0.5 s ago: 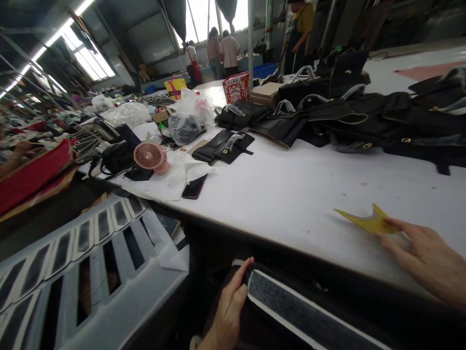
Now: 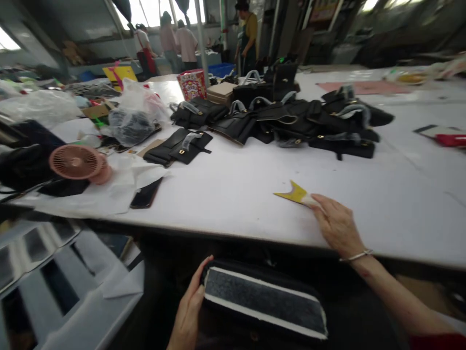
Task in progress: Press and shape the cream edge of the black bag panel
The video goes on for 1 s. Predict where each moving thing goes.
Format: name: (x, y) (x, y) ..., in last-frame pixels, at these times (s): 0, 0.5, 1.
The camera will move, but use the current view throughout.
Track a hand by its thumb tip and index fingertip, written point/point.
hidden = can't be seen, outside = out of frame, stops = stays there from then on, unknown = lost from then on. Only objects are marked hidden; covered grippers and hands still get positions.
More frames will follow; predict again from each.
left hand: (204, 278)/(209, 259) (212, 262)/(219, 255) (209, 264)/(222, 257)
right hand: (315, 208)/(310, 202) (324, 297)/(304, 280) (318, 292)/(303, 276)

